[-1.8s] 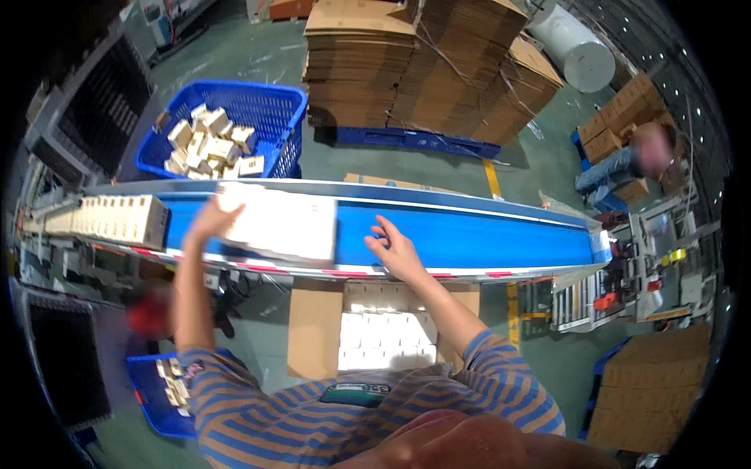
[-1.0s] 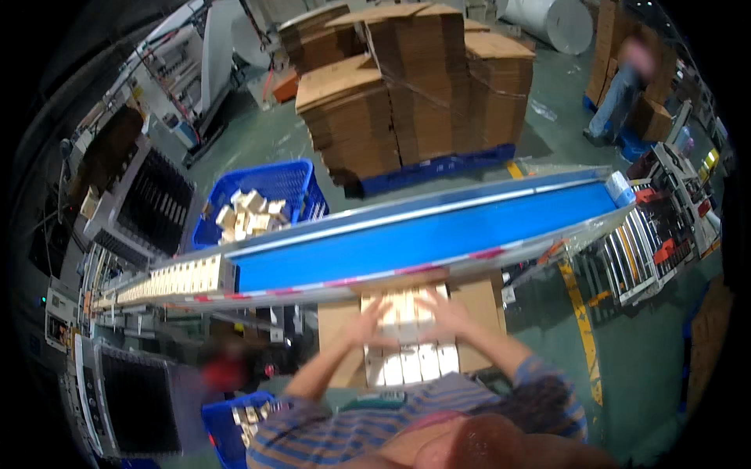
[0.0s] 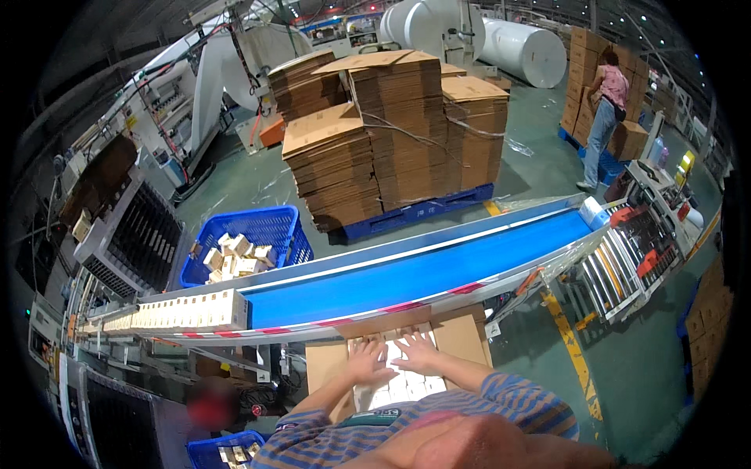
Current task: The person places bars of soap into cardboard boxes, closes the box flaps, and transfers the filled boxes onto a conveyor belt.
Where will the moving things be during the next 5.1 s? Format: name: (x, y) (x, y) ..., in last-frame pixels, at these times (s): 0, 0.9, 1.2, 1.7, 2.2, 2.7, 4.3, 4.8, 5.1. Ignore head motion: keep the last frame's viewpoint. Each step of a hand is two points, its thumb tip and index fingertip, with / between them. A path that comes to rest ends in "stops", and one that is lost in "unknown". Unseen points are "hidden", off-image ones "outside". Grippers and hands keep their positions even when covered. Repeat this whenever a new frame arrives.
brown cardboard box: (397, 366) (400, 378) (389, 381) (398, 382) (405, 375) (463, 365) (625, 239) (640, 228) (647, 228)
left hand: (390, 370)/(381, 342) (402, 384)/(382, 359) (369, 378)/(344, 362) (369, 357)/(366, 354) (362, 362)/(366, 361) (399, 350)/(408, 361) (615, 244)/(601, 241) (621, 248)/(609, 250) (594, 294)/(580, 301)
right hand: (393, 362)/(393, 337) (465, 370)/(470, 356) (401, 384)/(412, 350) (429, 369)/(448, 357) (427, 362)/(453, 344) (519, 344)/(514, 350) (622, 230)/(625, 229) (631, 230)/(636, 221) (613, 255)/(615, 251)

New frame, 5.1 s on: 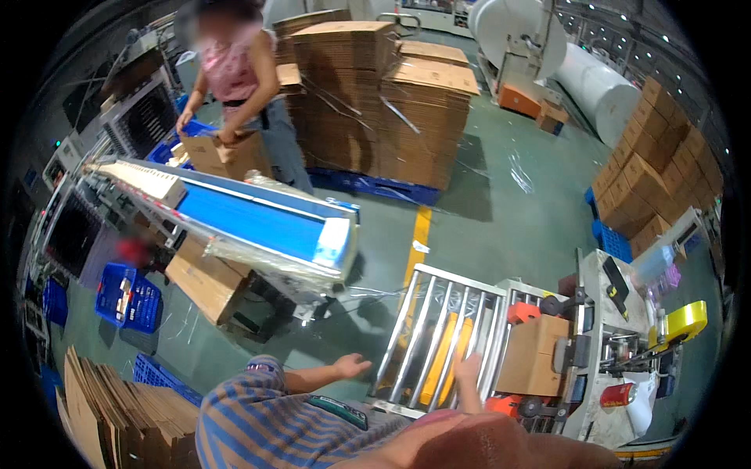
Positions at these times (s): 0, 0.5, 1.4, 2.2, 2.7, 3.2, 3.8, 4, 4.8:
brown cardboard box: hidden hidden hidden (76, 253) (145, 230) (142, 230) (134, 240) (139, 239) (144, 244)
left hand: (367, 363)/(357, 356) (105, 370)/(90, 366) (107, 431)/(98, 432) (71, 215)/(71, 218) (119, 211)/(116, 207) (131, 208)/(137, 210) (144, 238)/(145, 221) (165, 246)/(167, 232) (145, 244)/(147, 229)
right hand: (452, 351)/(472, 351) (278, 395)/(292, 387) (206, 336)/(219, 335) (100, 261)/(106, 246) (181, 233)/(192, 230) (164, 209)/(179, 210) (132, 240)/(142, 210) (112, 259)/(125, 229) (124, 249)/(129, 237)

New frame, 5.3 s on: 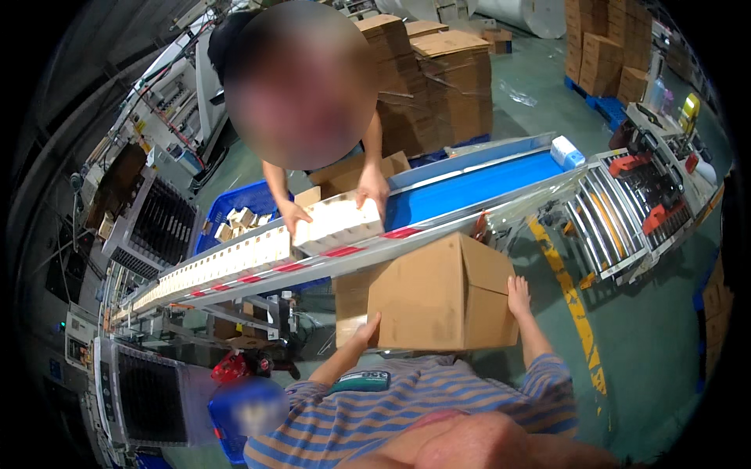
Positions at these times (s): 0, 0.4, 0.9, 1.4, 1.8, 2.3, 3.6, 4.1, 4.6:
brown cardboard box: (441, 295) (376, 323) (363, 313) (382, 313) (383, 309) (380, 312) (384, 305) (387, 315) (386, 315)
left hand: (377, 317)/(379, 320) (366, 366)/(369, 354) (362, 364)/(354, 337) (352, 335)/(331, 336) (351, 334)/(339, 333) (350, 336)/(339, 339) (359, 328)/(358, 331) (353, 334)/(343, 336) (353, 335)/(343, 335)
right hand: (502, 282)/(511, 276) (456, 300)/(438, 304) (384, 285)/(405, 257) (443, 295)/(462, 281) (420, 307)/(424, 290) (419, 307)/(425, 290) (431, 298)/(432, 278) (425, 303)/(430, 286) (425, 304)/(432, 287)

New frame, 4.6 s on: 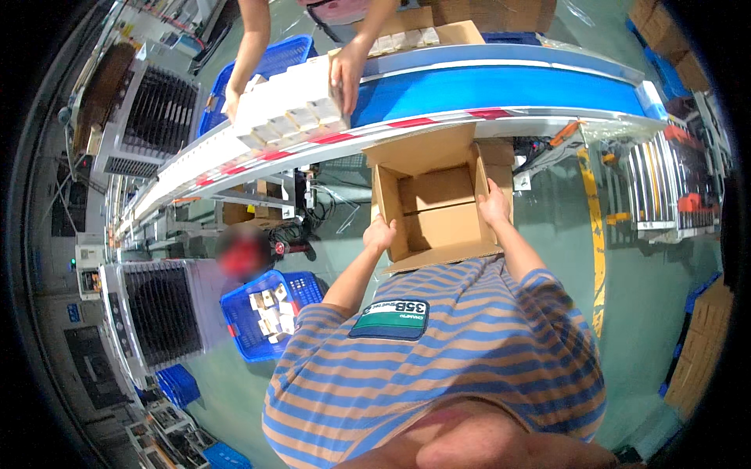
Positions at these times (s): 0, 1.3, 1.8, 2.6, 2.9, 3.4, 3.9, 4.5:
brown cardboard box: (434, 202) (435, 203) (435, 203) (423, 204) (428, 201) (417, 196) stops
bunch of white soap packs: hidden hidden hidden hidden (316, 115) (349, 113) (375, 79) (313, 109)
left hand: (393, 222)/(379, 220) (393, 221)/(379, 219) (393, 223)/(379, 220) (386, 229)/(371, 224) (389, 220)/(371, 218) (308, 115)/(291, 116) (329, 85)/(322, 77) (244, 116)/(267, 116)
right hand: (479, 197)/(489, 179) (479, 197)/(488, 179) (479, 197)/(488, 179) (470, 196)/(480, 180) (472, 194)/(480, 178) (471, 151)/(469, 141) (402, 58)/(406, 49) (358, 90)/(362, 88)

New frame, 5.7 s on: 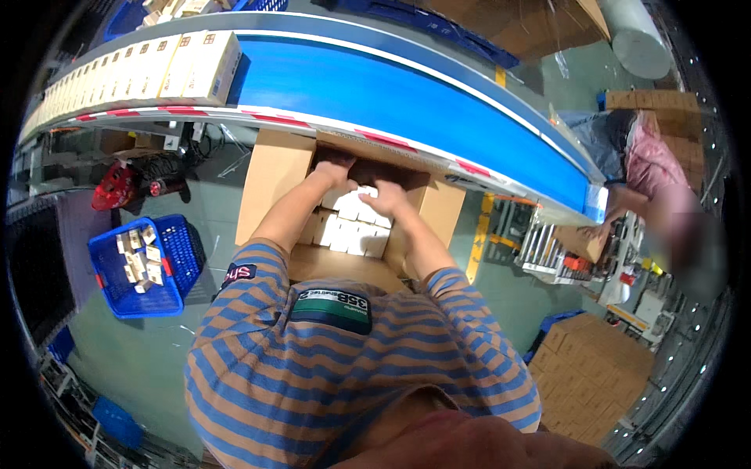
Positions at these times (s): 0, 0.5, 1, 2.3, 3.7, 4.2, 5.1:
bunch of white soap packs: (194, 68) (228, 65) (338, 74) (348, 199) hidden hidden hidden
bunch of white soap packs: hidden hidden hidden (172, 71) (282, 66) (139, 75) (356, 167)
left hand: (355, 188)/(346, 171) (231, 76)/(212, 64) (296, 60)/(291, 46) (355, 197)/(362, 169) (237, 53)/(234, 45) (88, 71)/(95, 73) (264, 105)/(277, 91)
right hand: (358, 197)/(375, 183) (371, 139)/(376, 114) (377, 86)/(407, 67) (350, 187)/(352, 176) (328, 84)/(355, 60) (170, 54)/(187, 47) (479, 181)/(441, 160)

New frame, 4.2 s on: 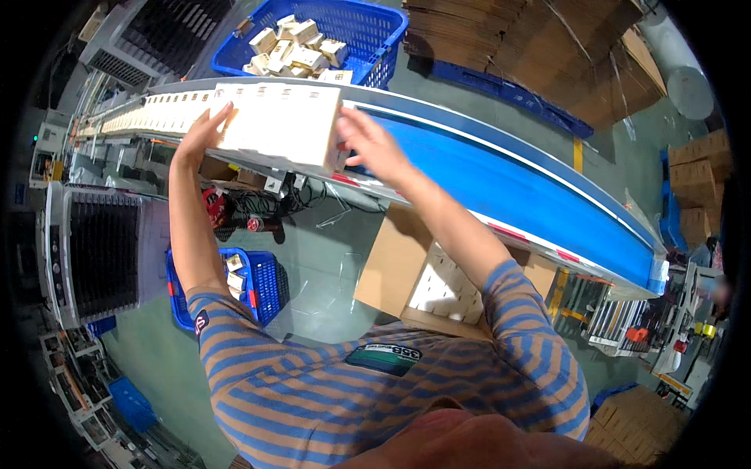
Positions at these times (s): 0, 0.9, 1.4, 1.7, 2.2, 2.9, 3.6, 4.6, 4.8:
brown cardboard box: (448, 279) (448, 279) (448, 279) (448, 279) (448, 279) (448, 279) (448, 279) (449, 294) (445, 290)
bunch of white soap packs: (278, 124) (483, 253) (455, 299) (451, 305) (449, 303) (449, 303) (449, 303) (449, 303) hidden
bunch of white soap packs: hidden hidden (283, 125) (283, 125) (303, 124) (523, 183) (480, 266) hidden hidden
left hand: (224, 103)/(226, 106) (431, 198)/(429, 181) (445, 266)/(441, 246) (453, 290)/(457, 261) (266, 107)/(235, 110) (465, 168)/(453, 141) (467, 262)/(454, 224) (433, 336)/(441, 319) (449, 317)/(457, 275)
right hand: (337, 124)/(340, 117) (572, 270)/(544, 250) (487, 269)/(491, 258) (464, 290)/(468, 271) (468, 212)/(478, 196) (540, 214)/(568, 186) (495, 260)/(504, 251) (468, 322)/(483, 300) (519, 307)/(525, 302)

